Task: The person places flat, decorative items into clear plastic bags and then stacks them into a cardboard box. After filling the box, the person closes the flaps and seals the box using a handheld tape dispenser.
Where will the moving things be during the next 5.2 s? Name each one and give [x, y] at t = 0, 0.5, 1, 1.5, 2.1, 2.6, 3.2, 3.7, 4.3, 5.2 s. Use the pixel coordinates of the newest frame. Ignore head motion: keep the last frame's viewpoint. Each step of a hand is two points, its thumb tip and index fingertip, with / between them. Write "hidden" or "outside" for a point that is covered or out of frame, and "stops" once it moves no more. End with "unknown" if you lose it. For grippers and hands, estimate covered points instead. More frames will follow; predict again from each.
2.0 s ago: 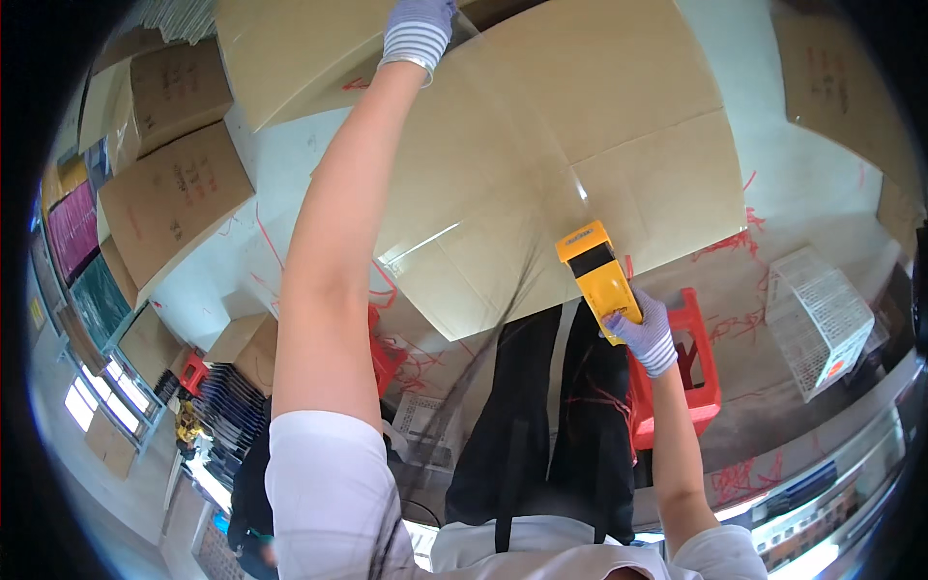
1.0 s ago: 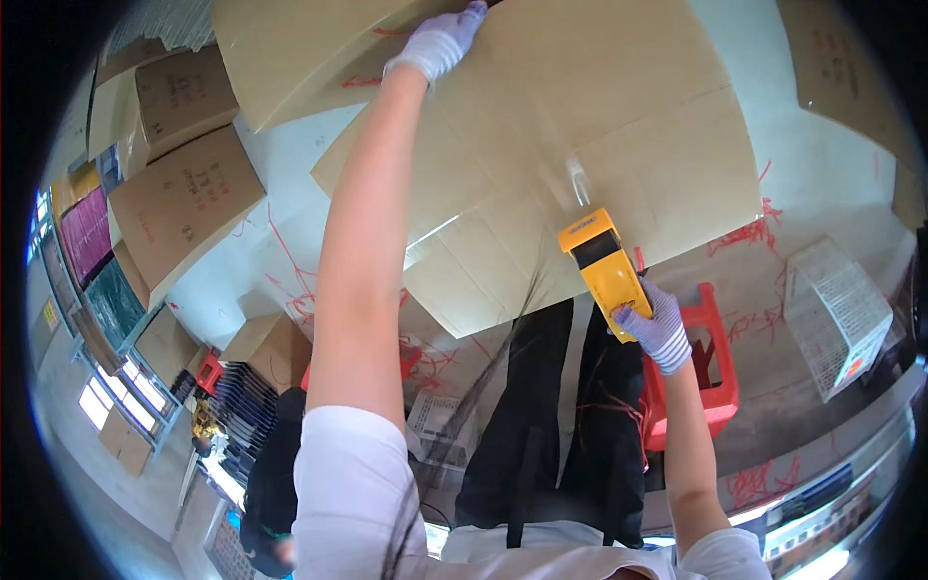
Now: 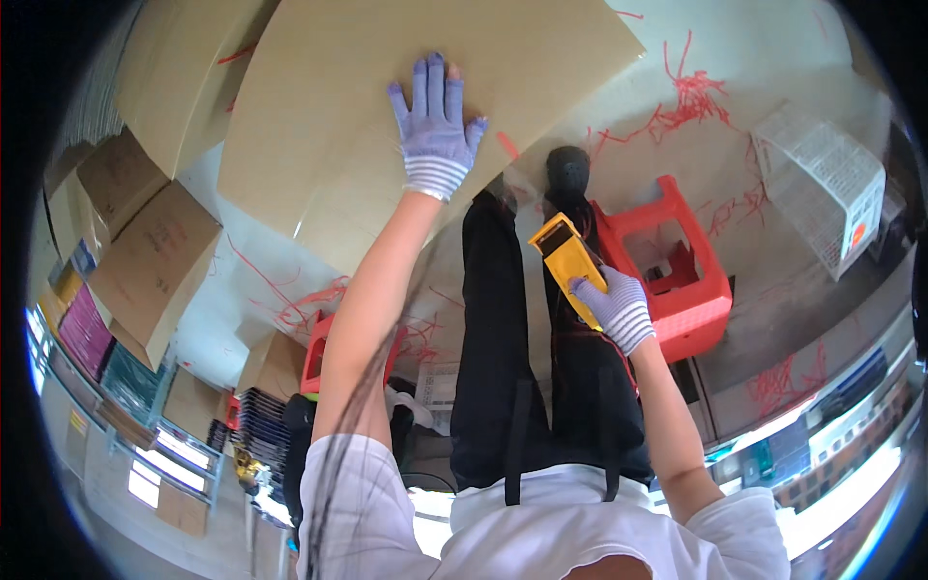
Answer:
yellow tape dispenser: [570, 264] [560, 268] [573, 269] [504, 189] [616, 251] [590, 293] [450, 318] [408, 310] [434, 332] [470, 273]
large taped cardboard box: [399, 101] [425, 112] [425, 112] [425, 112] [417, 112] [411, 112] [411, 112] [411, 112] [434, 119] [432, 95]
left hand: [482, 118]/[452, 70] [507, 256]/[517, 254] [489, 174]/[481, 172] [475, 275]/[476, 267] [527, 190]/[530, 182] [533, 247]/[546, 238] [215, 166]/[211, 160] [228, 140]/[230, 138] [305, 206]/[265, 181] [376, 249]/[355, 213]
right hand: [573, 280]/[590, 283] [566, 295]/[591, 293] [583, 289]/[607, 286] [504, 188]/[523, 199] [617, 250]/[622, 259] [612, 337]/[628, 310] [450, 351]/[458, 332] [396, 341]/[413, 322] [428, 356]/[441, 352] [484, 311]/[495, 284]

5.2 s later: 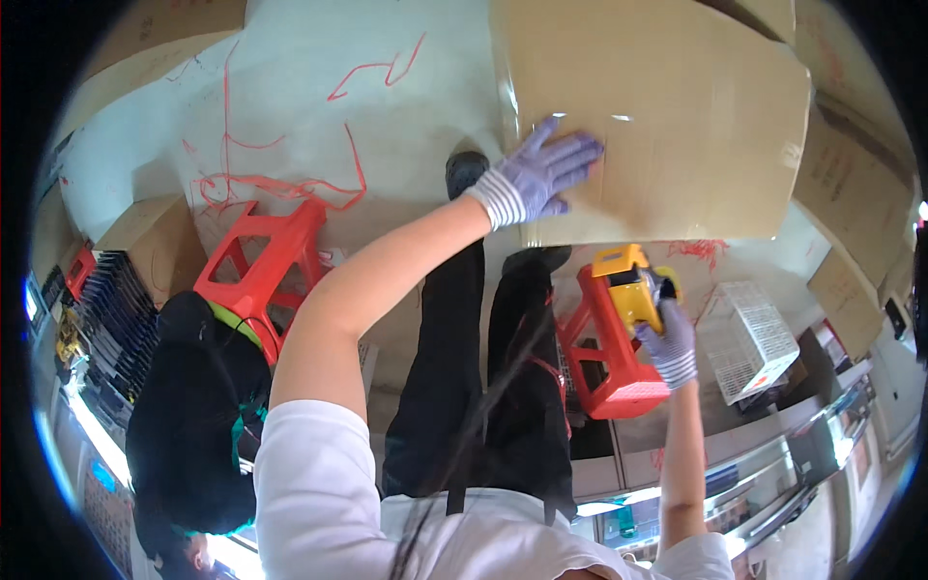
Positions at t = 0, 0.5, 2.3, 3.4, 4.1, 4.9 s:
yellow tape dispenser: [632, 289] [682, 189] stops
large taped cardboard box: [650, 130] [622, 114] [614, 101] [620, 108] [630, 107] [625, 131]
left hand: [565, 206]/[594, 164] [627, 83]/[618, 36] [583, 165]/[527, 148] [553, 219]/[521, 207] [551, 210]/[524, 190] [508, 219]/[502, 209]
right hand: [634, 326]/[652, 309] [693, 54]/[677, 27] [553, 137]/[525, 126] [528, 26]/[522, 21] [510, 133]/[513, 124] [751, 182]/[754, 185]

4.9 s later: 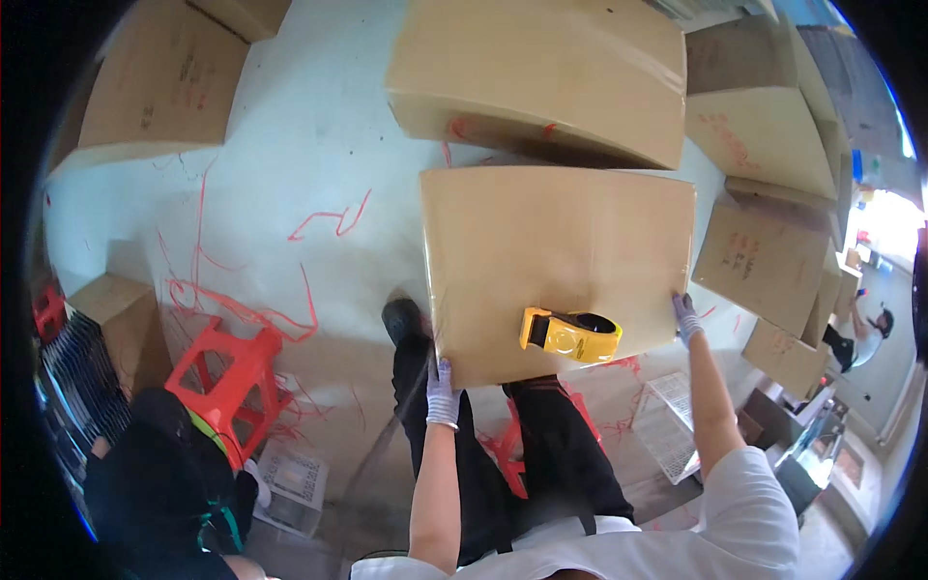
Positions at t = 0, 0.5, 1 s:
yellow tape dispenser: [571, 333] [571, 333] [522, 303]
large taped cardboard box: [555, 268] [538, 232] [546, 227]
left hand: [441, 361]/[439, 350] [388, 303]/[392, 299] [391, 331]/[380, 308]
right hand: [671, 295]/[678, 295] [657, 289]/[671, 296] [533, 323]/[554, 292]

